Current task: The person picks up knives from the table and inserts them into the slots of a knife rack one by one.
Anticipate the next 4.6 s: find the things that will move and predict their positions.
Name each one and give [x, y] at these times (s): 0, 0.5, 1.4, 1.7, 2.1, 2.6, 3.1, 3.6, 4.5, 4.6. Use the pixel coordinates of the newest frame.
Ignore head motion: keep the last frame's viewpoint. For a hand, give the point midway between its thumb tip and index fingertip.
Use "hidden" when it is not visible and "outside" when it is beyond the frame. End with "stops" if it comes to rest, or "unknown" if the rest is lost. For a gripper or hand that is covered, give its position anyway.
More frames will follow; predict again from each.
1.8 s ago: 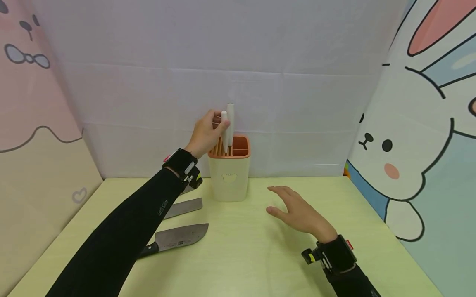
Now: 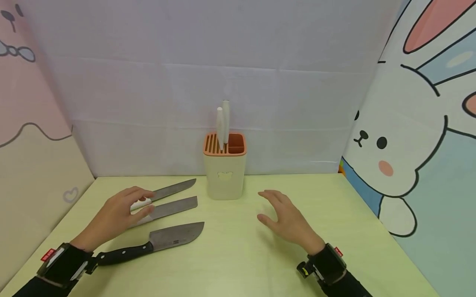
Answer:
black-handled broad knife: [158, 242] [158, 242] [158, 240] [160, 241] [170, 239] [180, 237] [196, 234] [214, 229] [239, 228] [241, 229]
left hand: [154, 205] [149, 233] [139, 255] [143, 254] [154, 252] [166, 248] [182, 245] [200, 239] [227, 237] [229, 237]
right hand: [258, 205] [256, 208] [253, 214] [253, 215] stops

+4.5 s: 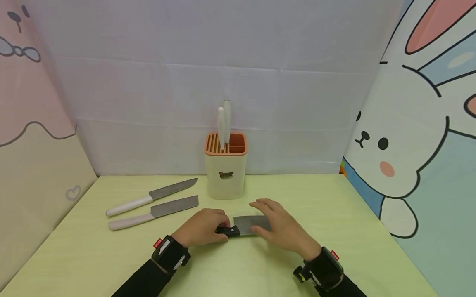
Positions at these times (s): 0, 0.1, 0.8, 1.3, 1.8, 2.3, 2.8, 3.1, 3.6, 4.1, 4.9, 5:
left hand: [227, 236] [229, 236] [235, 237] [234, 236] [218, 218] [208, 215] [205, 215] [203, 214] [201, 213] [200, 212] [201, 207] [201, 207]
right hand: [250, 217] [251, 217] [250, 216] [251, 216] [246, 220] [228, 224] [223, 233] [221, 237] [222, 237] [223, 237] [222, 229] [222, 227]

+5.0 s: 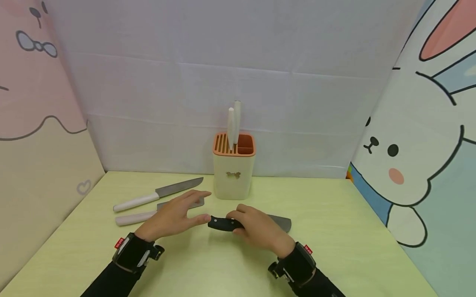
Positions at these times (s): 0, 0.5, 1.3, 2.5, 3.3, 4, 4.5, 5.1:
black-handled broad knife: [249, 225] [249, 214] [256, 195] [254, 196] [254, 195] [255, 193] [257, 195] [262, 197]
right hand: [229, 227] [235, 211] [242, 191] [251, 184] stops

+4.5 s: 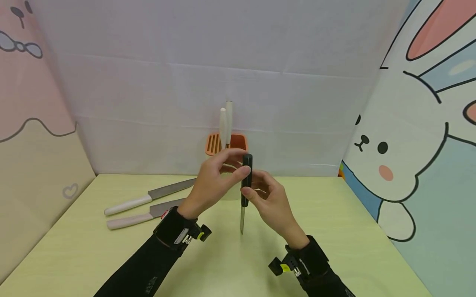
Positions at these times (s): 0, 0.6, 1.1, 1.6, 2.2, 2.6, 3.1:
black-handled broad knife: [245, 195] [246, 195] [244, 195] [243, 192] [235, 167] [225, 146] [217, 120]
left hand: [247, 162] [253, 169] [251, 170] [248, 165] [241, 140] [232, 115] [223, 86]
right hand: [243, 182] [244, 184] [243, 184] [242, 185] [247, 182] [250, 182] [261, 196]

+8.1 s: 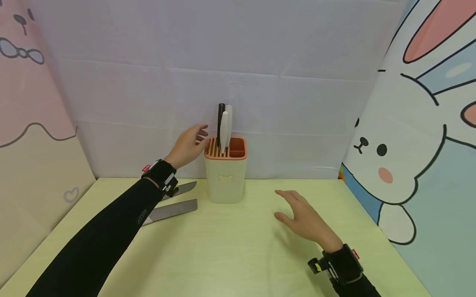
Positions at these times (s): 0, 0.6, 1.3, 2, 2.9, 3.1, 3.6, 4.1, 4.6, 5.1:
pale-handled knife with rectangular blade: [158, 214] [158, 214] [158, 214] [155, 214] [158, 217] [162, 218] [171, 221] [186, 222] [203, 224] [221, 223]
left hand: [208, 133] [192, 165] [162, 205] [147, 222] [149, 225] [152, 226] [162, 229] [176, 229] [194, 230] [213, 229]
right hand: [274, 203] [270, 207] [261, 215] unknown

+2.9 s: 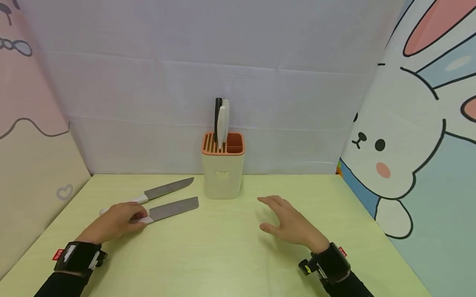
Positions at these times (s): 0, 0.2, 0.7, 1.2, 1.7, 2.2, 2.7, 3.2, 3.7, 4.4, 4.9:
pale-handled knife with rectangular blade: [155, 214] [159, 215] [168, 219] [183, 219] [200, 221] [219, 220] [231, 221] [236, 222] stops
left hand: [145, 223] [149, 224] [158, 226] [173, 226] [191, 227] [211, 226] [223, 226] [228, 227] [228, 228] [221, 215] [209, 210]
right hand: [258, 213] [258, 213] [258, 213] [258, 213] [258, 213] [258, 213] [258, 213] [258, 213] [258, 213] [253, 216] [234, 216]

